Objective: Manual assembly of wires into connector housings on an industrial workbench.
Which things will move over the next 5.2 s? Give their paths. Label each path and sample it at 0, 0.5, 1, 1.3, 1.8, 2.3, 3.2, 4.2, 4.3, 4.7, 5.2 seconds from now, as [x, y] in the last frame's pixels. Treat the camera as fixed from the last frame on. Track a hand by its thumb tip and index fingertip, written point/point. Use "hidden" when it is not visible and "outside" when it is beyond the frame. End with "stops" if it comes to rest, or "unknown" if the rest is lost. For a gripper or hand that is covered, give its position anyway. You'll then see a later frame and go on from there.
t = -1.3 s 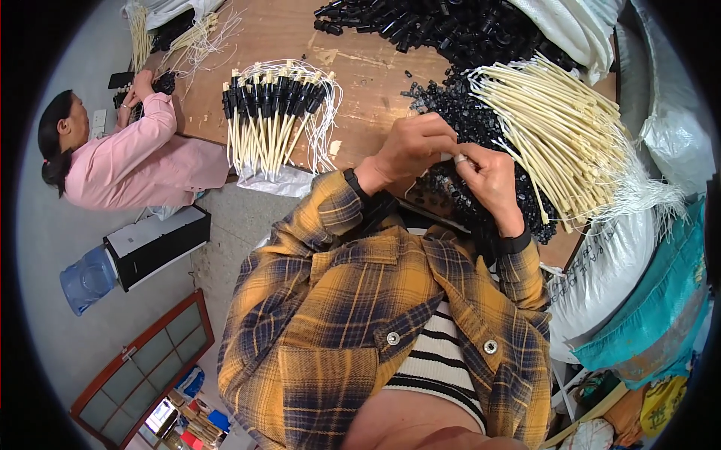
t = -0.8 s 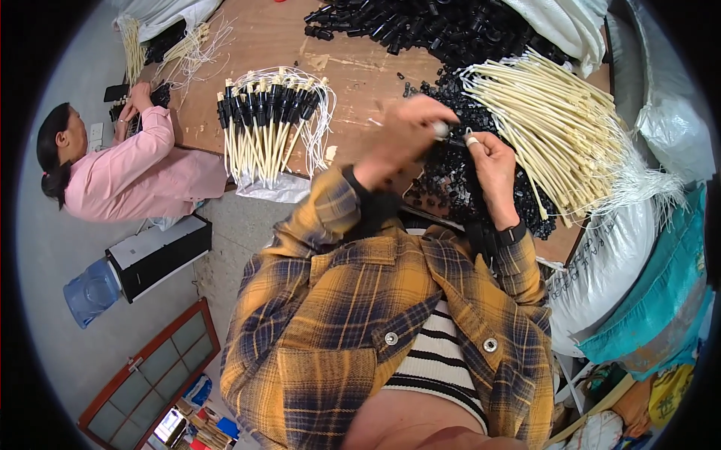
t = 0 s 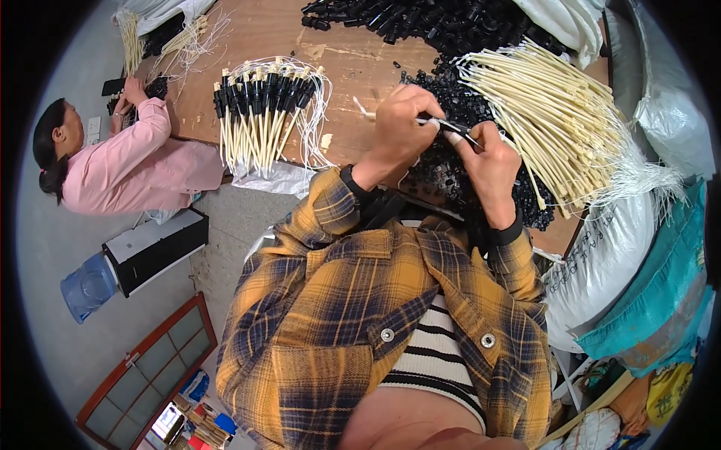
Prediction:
cream plastic rod with white wire: [442, 124] [384, 130] [359, 137] [265, 89] hidden hidden hidden hidden hidden hidden hidden
black connector housing: [428, 117] [452, 135] [440, 135] [283, 85] hidden hidden hidden hidden hidden hidden hidden
cream plastic rod with white wire: hidden hidden hidden hidden hidden hidden [465, 117] [461, 138] [457, 143] [456, 123] [453, 115]
black connector housing: hidden hidden hidden hidden hidden hidden [417, 96] [433, 120] [445, 133] [435, 126] [432, 124]
left hand: [435, 118]/[444, 108] [444, 149]/[461, 130] [423, 140]/[439, 130] [285, 88]/[278, 75] [394, 43]/[402, 20] [378, 82]/[390, 72] [414, 106]/[432, 100] [421, 117]/[442, 117] [435, 123]/[452, 130] [439, 133]/[437, 126] [424, 131]/[434, 119]
right hand: [460, 135]/[468, 126] [474, 148]/[463, 130] [446, 140]/[452, 121] [428, 143]/[428, 120] [530, 158]/[538, 146] [512, 131]/[512, 115] [484, 145]/[483, 132] [475, 155]/[475, 143] [469, 160]/[472, 133] [515, 151]/[511, 142] [452, 147]/[453, 138]

